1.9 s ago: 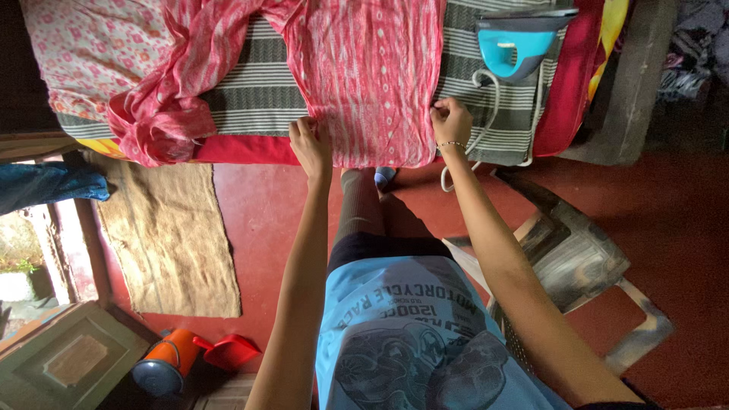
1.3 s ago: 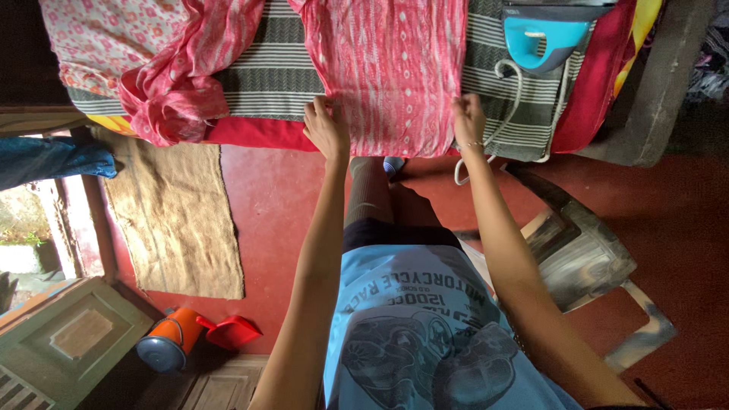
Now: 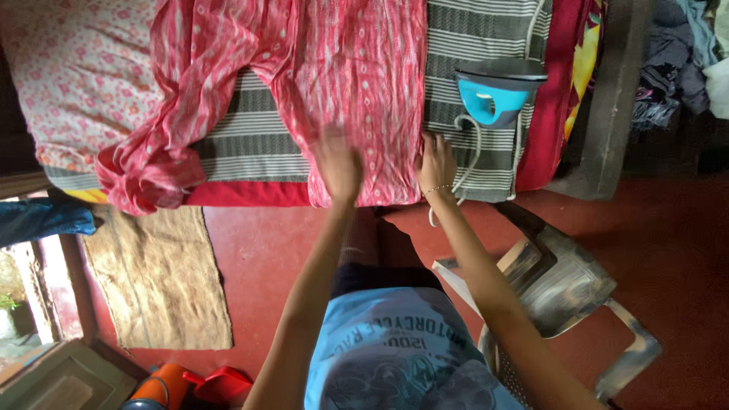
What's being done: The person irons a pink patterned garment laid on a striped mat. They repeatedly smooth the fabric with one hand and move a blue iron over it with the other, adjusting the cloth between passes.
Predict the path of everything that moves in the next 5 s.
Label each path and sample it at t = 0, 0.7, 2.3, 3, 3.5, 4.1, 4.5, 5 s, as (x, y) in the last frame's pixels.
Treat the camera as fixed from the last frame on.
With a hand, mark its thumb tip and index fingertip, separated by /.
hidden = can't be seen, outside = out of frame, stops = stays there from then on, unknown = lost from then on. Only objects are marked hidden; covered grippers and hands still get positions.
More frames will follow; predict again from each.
pink patterned trousers: (325, 57) (313, 46) (311, 20) (308, 28) (301, 33) (293, 26) (304, 41) (306, 61)
left hand: (354, 142)/(339, 121) (331, 103)/(313, 76) outside outside unknown
right hand: (420, 156)/(424, 133) (406, 116)/(408, 87) outside outside (356, 49)/(374, 21) (352, 44)/(373, 19) (419, 105)/(419, 100) (412, 113)/(417, 113)

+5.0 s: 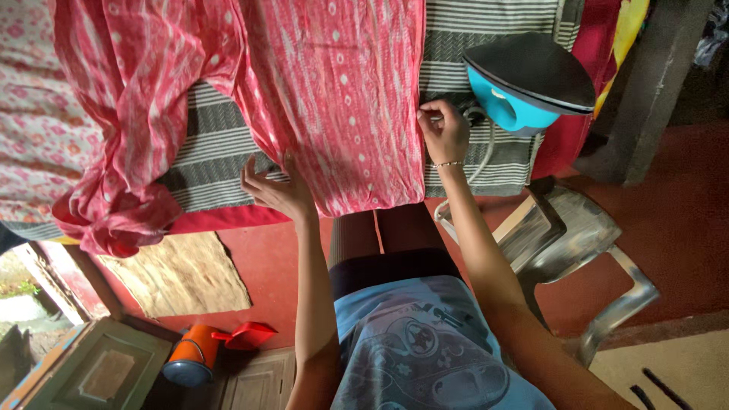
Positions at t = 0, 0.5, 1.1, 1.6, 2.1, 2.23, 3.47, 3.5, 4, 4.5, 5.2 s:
pink patterned trousers: (279, 63) (284, 72) (288, 73) (293, 50) (292, 34) (290, 35) (271, 11) stops
blue clothes iron: (525, 84) (525, 84) (525, 84) (541, 84) (532, 80) (491, 94) outside outside outside outside outside
left hand: (288, 152)/(252, 159) (268, 163)/(269, 170) (432, 87)/(430, 75) (443, 23)/(430, 20) outside (354, 23)/(351, 4) (296, 76)/(274, 51) stops
right hand: (420, 112)/(425, 109) (440, 109)/(446, 110) (463, 127)/(466, 127) (513, 119)/(551, 106) (531, 107)/(529, 106) (490, 110)/(486, 108) outside outside outside outside outside

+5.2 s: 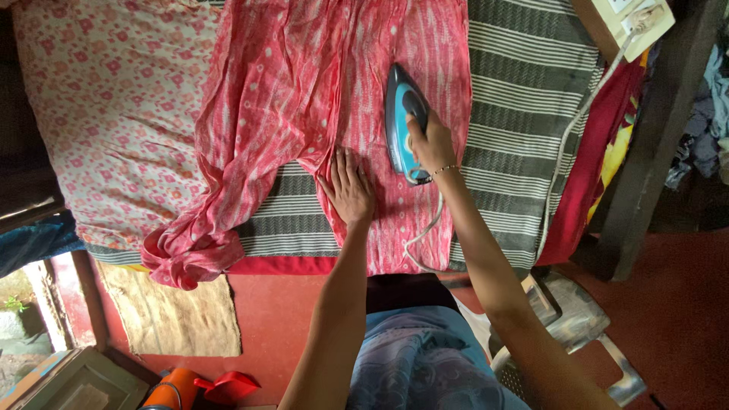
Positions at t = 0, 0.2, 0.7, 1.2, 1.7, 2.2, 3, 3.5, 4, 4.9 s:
pink patterned trousers: (349, 125) (349, 125) (344, 122) (344, 129) (335, 134) (338, 132) stops
blue clothes iron: (407, 123) (401, 89) (391, 108) (387, 91) (362, 101) (359, 87) (347, 65) (365, 61) (380, 58) (393, 69)
left hand: (360, 169)/(345, 150) (359, 169)/(346, 150) (359, 168)/(345, 148) (334, 35)/(321, 29) (315, 25)/(311, 20) (322, 19)/(309, 2) (298, 201)/(272, 204) stops
right hand: (408, 117)/(412, 118) (402, 76)/(408, 84) (391, 98)/(399, 105) (389, 84)/(394, 92) (358, 98)/(368, 111) (356, 77)/(363, 82) (338, 49)/(348, 60) (361, 42)/(375, 53) (374, 31)/(389, 45) (390, 37)/(399, 52)

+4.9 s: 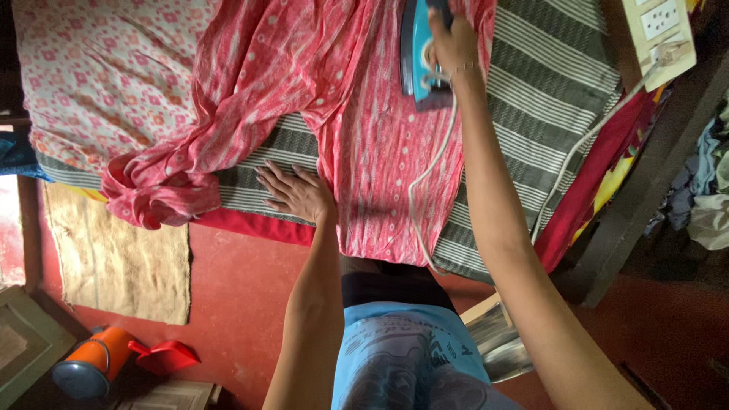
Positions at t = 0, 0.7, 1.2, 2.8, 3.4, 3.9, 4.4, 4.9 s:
pink patterned trousers: (355, 97) (355, 97) (355, 97) hidden hidden (338, 92) (345, 106) (340, 112)
blue clothes iron: (425, 46) (408, 78) (396, 194) (450, 135) (461, 65) (473, 54) (472, 164) (486, 156)
left hand: (295, 164)/(266, 161) (296, 164)/(266, 161) (318, 162)/(296, 153) unknown
right hand: (430, 8)/(434, 30) (416, 46)/(418, 66) (394, 194)/(404, 192) (450, 128)/(449, 139) (466, 47)/(466, 57) (473, 37)/(474, 46) (480, 166)/(476, 176) (492, 156)/(493, 166)

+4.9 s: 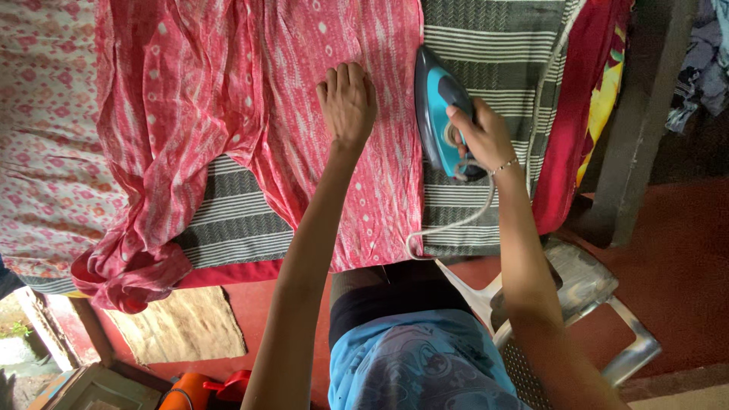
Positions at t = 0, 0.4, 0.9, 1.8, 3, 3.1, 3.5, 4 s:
pink patterned trousers: (279, 116) (285, 113) (287, 112) (281, 105) (283, 112) (283, 111) (274, 124) (300, 109)
blue clothes iron: (444, 112) (448, 96) (442, 78) (435, 45) (440, 108) (436, 90) (457, 159) (397, 153)
left hand: (364, 75)/(358, 76) (362, 77)/(354, 75) (364, 79)/(355, 76) (362, 77)/(354, 73) (358, 81)/(351, 78) (361, 80)/(351, 77) (303, 79)/(291, 72) (275, 97)/(266, 100)
right hand: (450, 110)/(458, 120) (451, 92)/(459, 100) (441, 75)/(445, 74) (438, 35)/(444, 44) (443, 104)/(451, 110) (438, 81)/(447, 91) (457, 161)/(464, 163) (397, 154)/(403, 157)

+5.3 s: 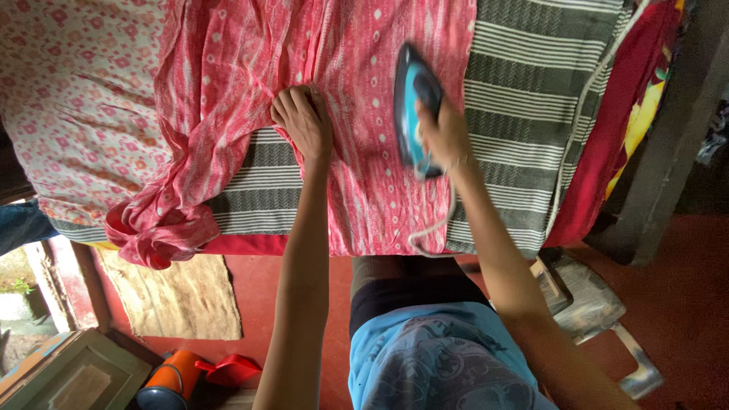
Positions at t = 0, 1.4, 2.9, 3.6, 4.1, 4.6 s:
pink patterned trousers: (336, 93) (333, 95) (333, 94) (317, 86) (316, 48) (319, 57)
blue clothes iron: (418, 110) (399, 134) (582, 113) (561, 104) stops
left hand: (314, 88)/(307, 94) (310, 86)/(304, 95) (311, 85)/(300, 89) (271, 12)/outside unknown
right hand: (417, 104)/(421, 98) (398, 135)/(406, 126) (522, 138)/(544, 133) (453, 20)/(476, 16) outside (416, 85)/(421, 82)

